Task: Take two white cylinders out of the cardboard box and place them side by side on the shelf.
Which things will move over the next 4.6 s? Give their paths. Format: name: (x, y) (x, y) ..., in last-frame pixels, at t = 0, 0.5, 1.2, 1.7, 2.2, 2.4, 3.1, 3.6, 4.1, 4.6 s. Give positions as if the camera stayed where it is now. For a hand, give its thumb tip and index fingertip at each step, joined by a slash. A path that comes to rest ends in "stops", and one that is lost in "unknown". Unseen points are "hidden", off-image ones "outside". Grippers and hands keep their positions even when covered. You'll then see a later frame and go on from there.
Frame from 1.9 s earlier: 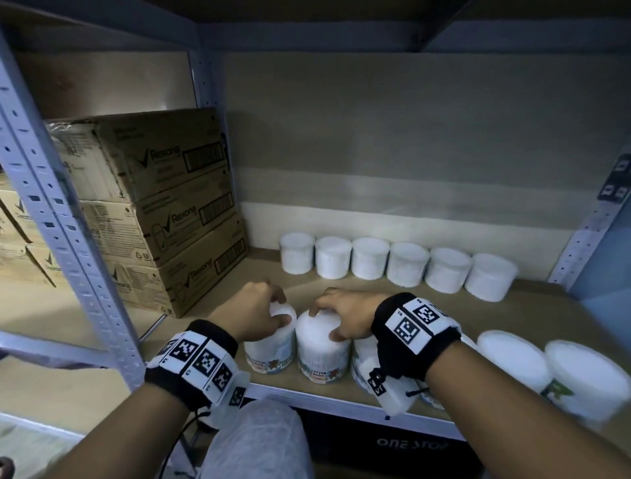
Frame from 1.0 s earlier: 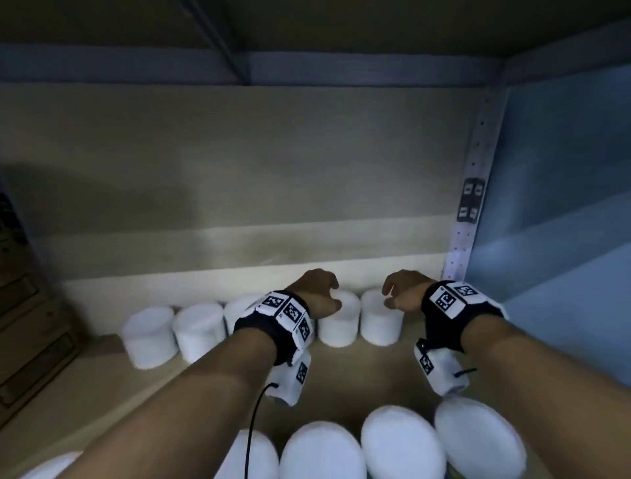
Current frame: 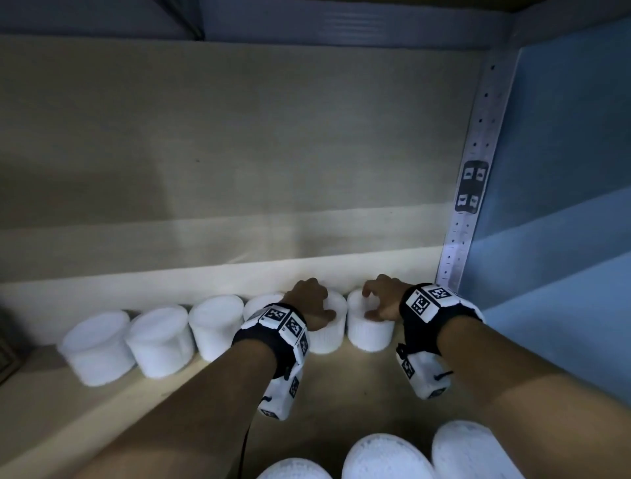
left hand: (335, 311)/(325, 291) (335, 312)/(325, 294) (334, 312)/(324, 294) (335, 312)/(325, 294) (335, 311)/(325, 293) (335, 311)/(325, 293) (336, 312)/(326, 293) (326, 315)/(328, 293) (337, 307)/(320, 292) (317, 312)/(330, 293)
right hand: (364, 315)/(365, 293) (362, 315)/(366, 289) (366, 302)/(368, 285) (376, 315)/(361, 293) (362, 311)/(367, 290) (378, 312)/(358, 293) (368, 313)/(362, 288) stops

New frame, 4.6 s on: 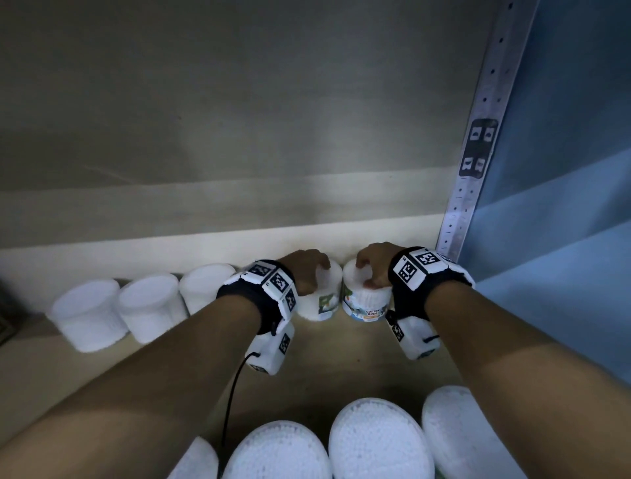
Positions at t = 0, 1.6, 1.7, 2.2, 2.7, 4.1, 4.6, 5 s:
white cylindrical cotton bud tub: (366, 291) (368, 298) (372, 304) (405, 363) (416, 374) hidden hidden hidden
white cylindrical cotton bud tub: (319, 292) (322, 296) (325, 302) (349, 348) (355, 361) (346, 383) stops
white cylindrical cotton bud tub: (256, 283) (256, 283) (256, 283) (256, 283) (256, 283) (258, 296) stops
white cylindrical cotton bud tub: (207, 288) (207, 288) (207, 288) (207, 288) (207, 288) (211, 299) stops
left hand: (311, 281)/(325, 262) (329, 284)/(324, 262) (332, 291)/(324, 269) (347, 371)/(335, 334) (364, 377)/(355, 336) (207, 289)/(203, 274) stops
right hand: (363, 282)/(358, 259) (363, 293)/(360, 269) (367, 298)/(364, 275) (404, 365)/(395, 323) (408, 387)/(398, 344) (248, 290)/(269, 269) (256, 279)/(264, 263) (256, 290)/(266, 266)

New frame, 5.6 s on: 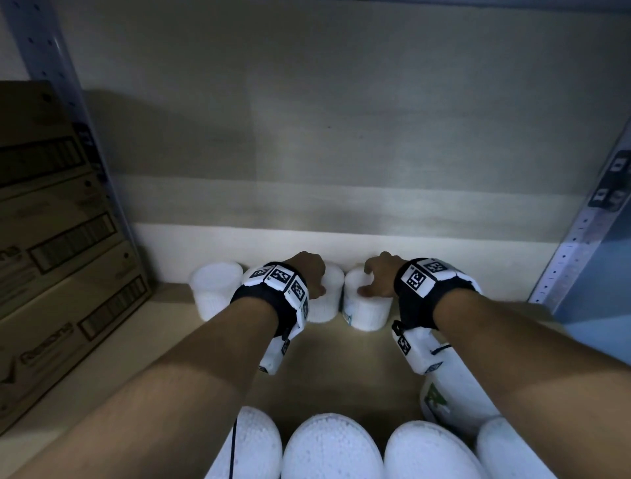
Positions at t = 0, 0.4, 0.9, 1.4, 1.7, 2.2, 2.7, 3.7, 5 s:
left hand: (323, 286)/(316, 272) (324, 286)/(317, 271) (325, 284)/(319, 265) (324, 284)/(319, 269) (323, 284)/(319, 270) (321, 285)/(318, 271) (320, 285)/(323, 266) (332, 280)/(318, 260) (336, 274)/(324, 257)
right hand: (357, 289)/(369, 268) (373, 281)/(360, 266) (358, 288)/(364, 265) (366, 278)/(362, 262) (355, 286)/(372, 267) (373, 291)/(362, 268) (378, 291)/(360, 269) (369, 307)/(358, 272) (371, 296)/(358, 270)

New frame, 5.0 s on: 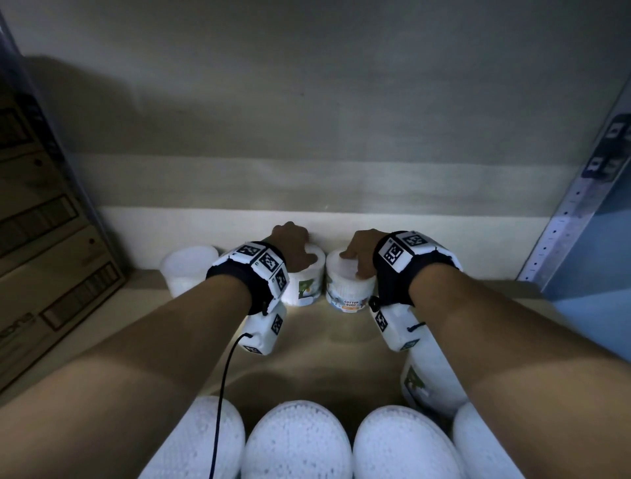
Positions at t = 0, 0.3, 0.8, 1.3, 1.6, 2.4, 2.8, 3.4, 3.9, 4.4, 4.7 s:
white cylindrical cotton bud tub: (350, 281) (349, 281) (350, 281) (350, 281) (350, 281) (359, 330) (363, 360) (375, 379) (357, 377) stops
white cylindrical cotton bud tub: (304, 278) (303, 277) (304, 277) (303, 276) (302, 277) (299, 329) (298, 357) (295, 368) stops
white cylindrical cotton bud tub: (222, 270) (222, 270) (222, 270) (222, 270) (222, 270) (222, 270) (222, 270) (222, 270) (222, 270) (231, 281) (234, 280)
left hand: (315, 255)/(305, 238) (315, 262)/(307, 241) (317, 250)/(304, 236) (311, 263)/(309, 242) (304, 266)/(310, 246) (301, 323)/(315, 289) (297, 365)/(314, 324) (279, 355)/(307, 328) (183, 279)/(201, 255) (189, 264)/(197, 242) (198, 271)/(204, 251)
right hand: (353, 278)/(341, 250) (353, 277)/(339, 251) (356, 265)/(345, 246) (359, 265)/(354, 250) (355, 266)/(347, 247) (361, 330)/(357, 291) (368, 359)/(362, 319) (379, 357)/(362, 318) (273, 282)/(270, 263) (240, 271)/(246, 253) (236, 273)/(246, 251)

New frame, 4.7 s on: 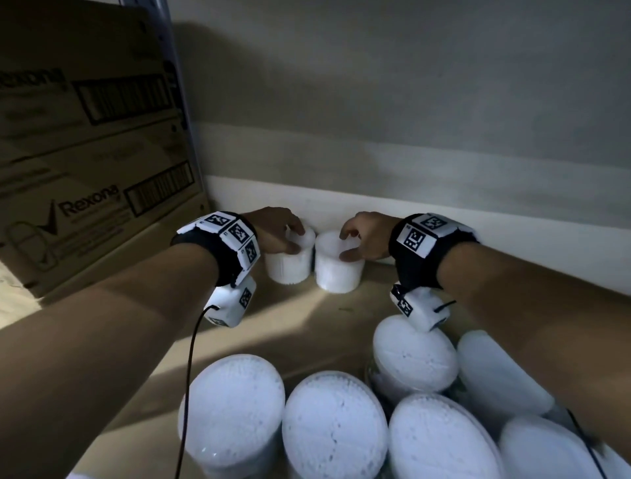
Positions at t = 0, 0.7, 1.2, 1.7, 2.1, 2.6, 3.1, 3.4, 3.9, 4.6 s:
left hand: (301, 248)/(303, 229) (300, 251)/(303, 233) (300, 249)/(307, 231) (301, 249)/(309, 232) (301, 249)/(309, 230) (301, 249)/(310, 233) (300, 250)/(310, 235) (291, 250)/(310, 236) (311, 243)/(301, 225) (303, 229)/(302, 214)
right hand: (338, 255)/(342, 234) (355, 254)/(338, 235) (344, 257)/(346, 232) (334, 254)/(347, 233) (352, 256)/(337, 233) (339, 253)/(351, 232) (348, 255)/(345, 228) stops

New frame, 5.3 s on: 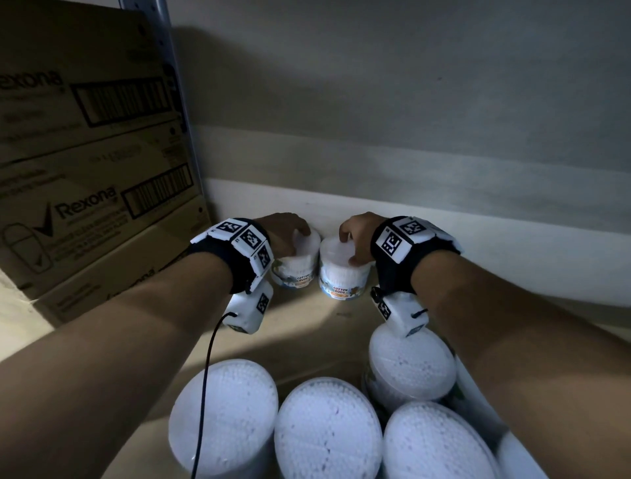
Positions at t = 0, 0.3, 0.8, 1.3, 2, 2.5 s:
white cylindrical cotton bud tub: (344, 269) (344, 268) (343, 268) (344, 270) (332, 329) (328, 343)
white cylindrical cotton bud tub: (295, 260) (296, 259) (296, 258) (296, 260) (266, 319) (259, 336)
left hand: (300, 254)/(304, 231) (309, 237)/(295, 223) (301, 245)/(301, 225) (294, 249)/(309, 227) (266, 310)/(287, 278) (257, 339)/(279, 305)
right hand: (345, 263)/(342, 243) (341, 264)/(342, 245) (346, 266)/(346, 243) (354, 264)/(347, 243) (345, 325)/(331, 297) (339, 359)/(327, 319)

